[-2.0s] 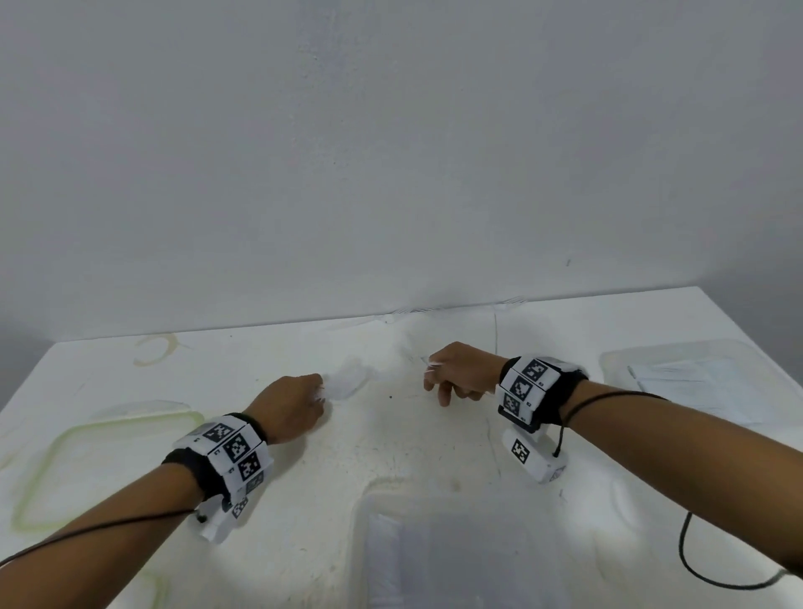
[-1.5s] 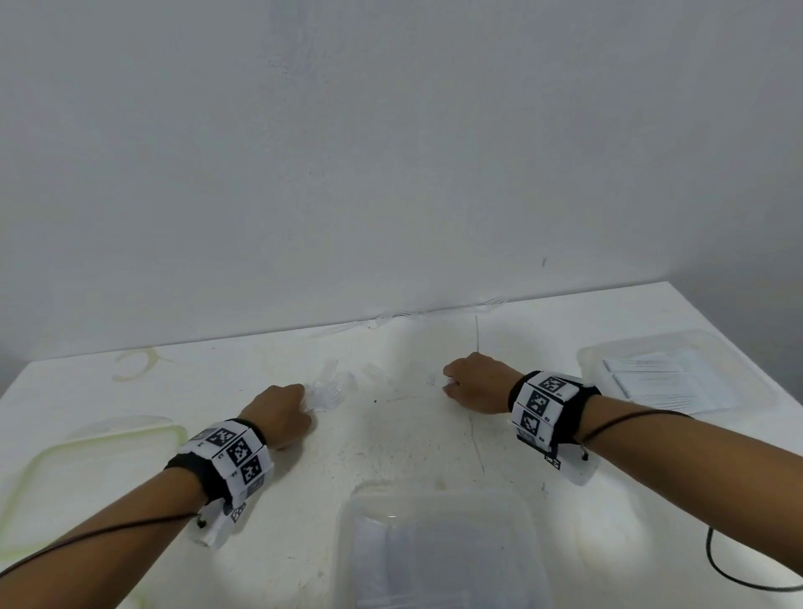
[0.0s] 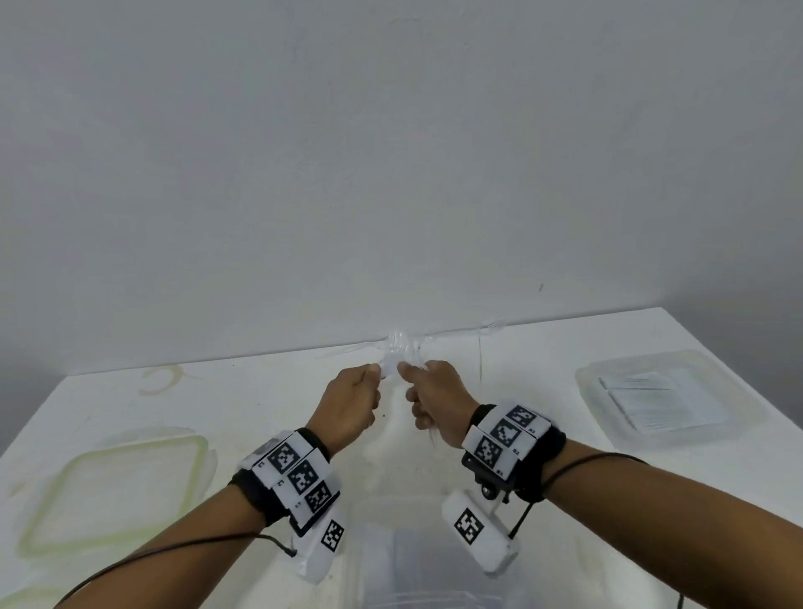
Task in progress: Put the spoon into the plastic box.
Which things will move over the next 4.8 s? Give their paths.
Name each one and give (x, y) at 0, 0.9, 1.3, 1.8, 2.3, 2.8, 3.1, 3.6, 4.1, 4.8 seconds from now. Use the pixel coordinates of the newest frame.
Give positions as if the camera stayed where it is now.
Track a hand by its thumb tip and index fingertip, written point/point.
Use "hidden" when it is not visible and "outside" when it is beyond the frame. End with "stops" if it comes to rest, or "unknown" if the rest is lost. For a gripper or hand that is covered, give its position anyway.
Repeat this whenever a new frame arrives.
bunch of clear plastic forks: (397, 355) (445, 410) (438, 485) (437, 499) (434, 505) (435, 493) (455, 466) (447, 474) (438, 525) (446, 560)
left hand: (377, 361)/(380, 390) (431, 453)/(439, 448) (484, 438)/(445, 405) (452, 440)/(449, 436) (429, 425)/(435, 401) (423, 419)/(405, 387) (464, 527)/(464, 524) (403, 496)/(389, 506) (390, 526)/(392, 507) (416, 577)/(409, 558)
right hand: (403, 365)/(406, 377) (422, 421)/(416, 443) (424, 453)/(403, 466) (422, 494)/(406, 496) (414, 526)/(417, 527) (413, 508)/(406, 519) (448, 455)/(427, 456) (505, 460)/(482, 405) (481, 554)/(483, 536) (498, 589)/(493, 562)

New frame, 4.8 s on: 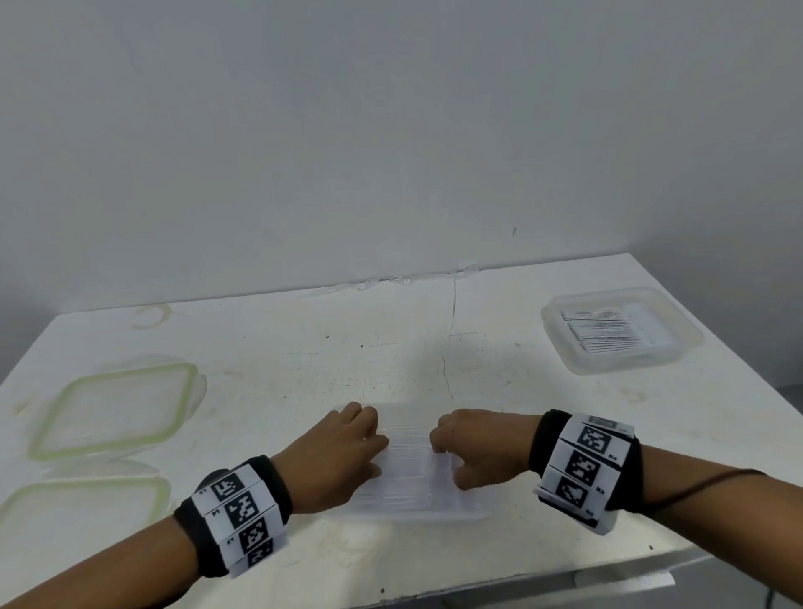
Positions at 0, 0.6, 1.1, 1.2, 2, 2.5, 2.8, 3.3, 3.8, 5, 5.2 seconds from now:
small bunch of clear plastic forks: (390, 280) (390, 280) (390, 280) (390, 280) (388, 282) (391, 346) (372, 371) (369, 366) (362, 338) (423, 289) (400, 308)
left hand: (381, 462)/(377, 453) (376, 452)/(387, 458) (365, 348)/(374, 348) (352, 321)/(362, 316) (335, 306)/(346, 291) (320, 368)/(326, 367) (329, 396)/(320, 398) (311, 382)/(314, 387) (337, 347)/(331, 354) (332, 318)/(329, 331) (387, 313)/(388, 319)
right hand: (452, 472)/(450, 454) (437, 456)/(450, 460) (437, 341)/(440, 348) (443, 310)/(443, 314) (446, 284)/(434, 273) (474, 348)/(468, 342) (467, 383)/(467, 370) (485, 354)/(491, 356) (475, 315)/(481, 331) (442, 311)/(433, 308) (401, 297)/(400, 313)

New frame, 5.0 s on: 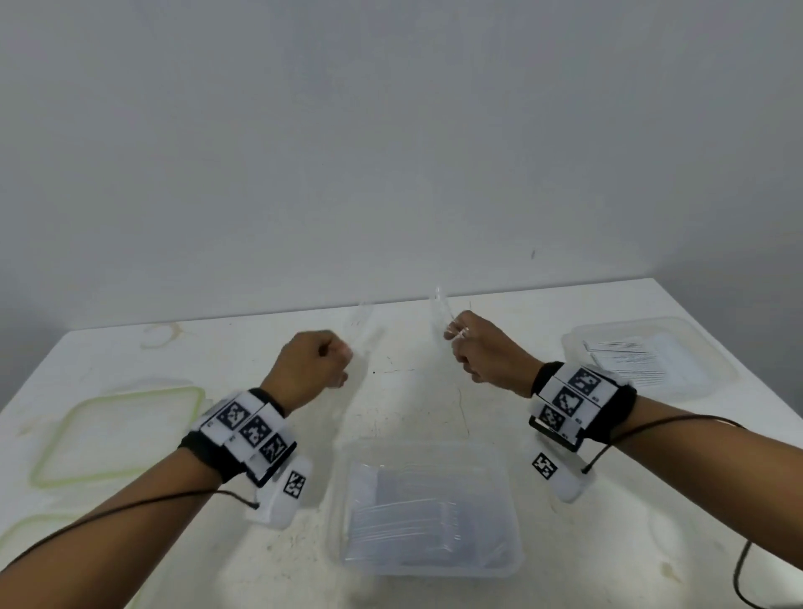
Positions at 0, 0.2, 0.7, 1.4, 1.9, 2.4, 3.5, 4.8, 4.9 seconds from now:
small bunch of clear plastic forks: (442, 320) (418, 341) (418, 350) (391, 328) (423, 458) (434, 486) hidden hidden hidden
left hand: (346, 349)/(343, 363) (404, 347)/(405, 353) (398, 321)/(397, 330) (396, 331)/(400, 348) (409, 458)/(409, 457) (401, 482)/(415, 468) (389, 497)/(390, 503) (417, 562)/(410, 487) (416, 563)/(409, 488)
right hand: (460, 343)/(451, 340) (418, 328)/(418, 346) (413, 345)/(406, 354) (419, 366)/(416, 362) (440, 453)/(443, 452) (479, 477)/(489, 487) (456, 510)/(466, 496) (444, 532)/(443, 489) (444, 519)/(445, 492)

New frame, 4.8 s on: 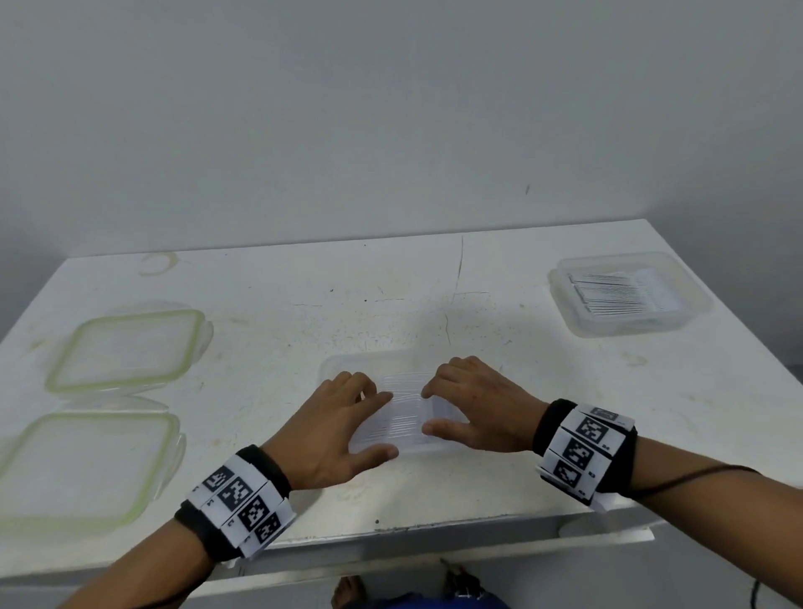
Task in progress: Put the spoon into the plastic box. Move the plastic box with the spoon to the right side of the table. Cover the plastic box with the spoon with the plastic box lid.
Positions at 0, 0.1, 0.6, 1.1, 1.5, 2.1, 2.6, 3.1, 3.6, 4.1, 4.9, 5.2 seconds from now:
clear plastic box of forks: (401, 407) (401, 407) (401, 407) (401, 407) (394, 363) (395, 371) stops
clear lid with green rim: (85, 465) (85, 465) (85, 465) (85, 465) (85, 465) (85, 465) (82, 469) (222, 333) (388, 322) (395, 363) stops
left hand: (397, 446)/(394, 393) (396, 447)/(394, 393) (365, 446)/(368, 377) (355, 449)/(357, 389) (345, 410)/(345, 350) (16, 454)/(4, 430) outside (121, 342)/(123, 348) (279, 322)/(298, 318) (317, 365)/(309, 353) (328, 354)/(312, 353) (332, 351)/(313, 351)
right hand: (423, 426)/(425, 396) (423, 416)/(427, 398) (446, 428)/(439, 377) (462, 445)/(446, 376) (446, 401)/(437, 336) (173, 444)/(186, 427) (163, 452)/(160, 454) (313, 311)/(323, 328) (478, 319)/(480, 327) (468, 357)/(474, 342) (469, 353)/(475, 340) (472, 351)/(479, 341)

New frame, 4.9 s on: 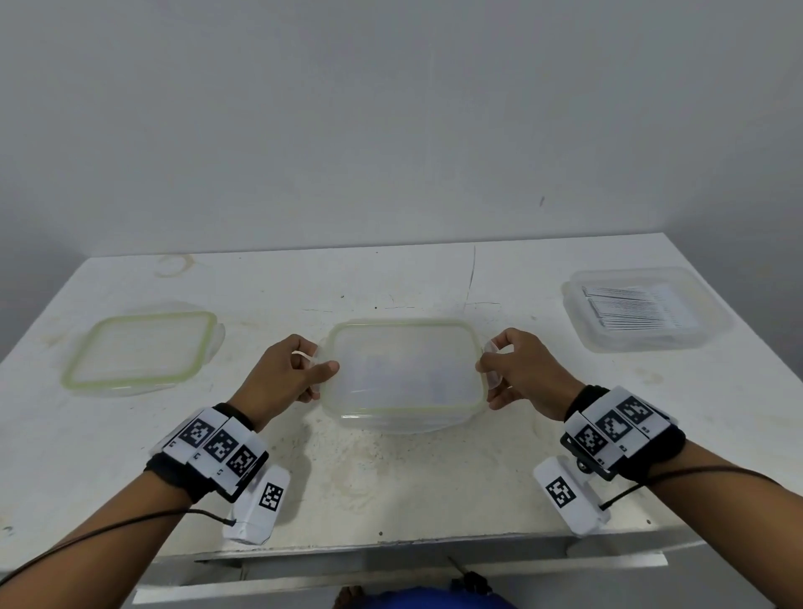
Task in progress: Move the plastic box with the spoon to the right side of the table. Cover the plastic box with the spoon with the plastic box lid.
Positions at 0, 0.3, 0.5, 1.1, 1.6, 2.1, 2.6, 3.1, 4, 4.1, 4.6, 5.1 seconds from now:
clear plastic box of forks: (404, 383) (404, 383) (404, 383) (404, 383) (401, 380) (405, 380) (405, 381) (404, 382) (387, 263) stops
clear lid with green rim: (403, 369) (407, 367) (405, 370) (402, 371) (401, 371) (405, 372) (405, 372) (404, 373) (388, 252) stops
left hand: (337, 361)/(321, 359) (342, 358)/(322, 357) (341, 361)/(323, 359) (340, 356)/(336, 316) (349, 353)/(347, 331) (383, 327)/(378, 321) (385, 330)/(381, 319) (384, 436)/(385, 329) (359, 287)/(359, 246) (359, 283)/(359, 243) (447, 282)/(454, 242) (605, 324)/(591, 305)
right hand: (479, 365)/(486, 352) (482, 363)/(490, 352) (478, 365)/(487, 354) (464, 350)/(467, 318) (461, 348)/(459, 329) (429, 325)/(432, 323) (428, 318)/(435, 332) (427, 433)/(422, 328) (413, 280)/(423, 245) (412, 275)/(422, 240) (517, 234)/(527, 228) (683, 287)/(708, 297)

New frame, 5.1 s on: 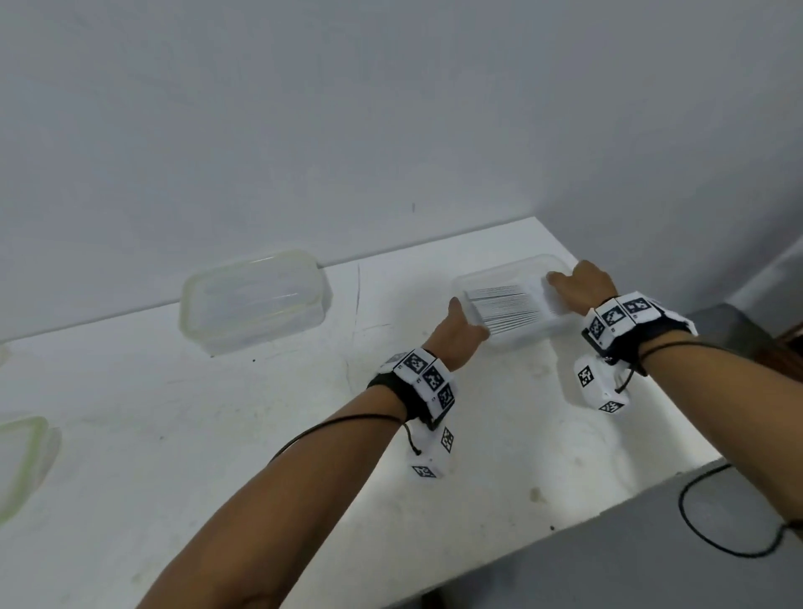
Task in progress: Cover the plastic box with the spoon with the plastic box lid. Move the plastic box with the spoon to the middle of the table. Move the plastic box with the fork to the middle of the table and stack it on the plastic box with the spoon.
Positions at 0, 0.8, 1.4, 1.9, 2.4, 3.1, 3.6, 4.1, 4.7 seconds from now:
clear plastic box of spoons: (517, 301) (297, 393) (257, 410) (268, 407) stops
clear lid with green rim: (20, 467) (20, 467) (20, 467) (20, 467) outside (197, 318) (254, 362) (258, 374) (273, 390)
left hand: (484, 332)/(471, 313) (247, 407)/(241, 403) (168, 419)/(158, 413) outside outside (67, 354)/(77, 342) (128, 393)/(136, 396) (143, 427)/(134, 392) (169, 424)/(167, 398)
right hand: (551, 276)/(575, 279) (345, 356)/(377, 345) (286, 370)/(319, 341) (19, 444)/(28, 437) (34, 442)/(26, 440) (273, 295)/(273, 301) (333, 323)/(336, 335) (345, 341)/(339, 339) (340, 362)/(349, 347)

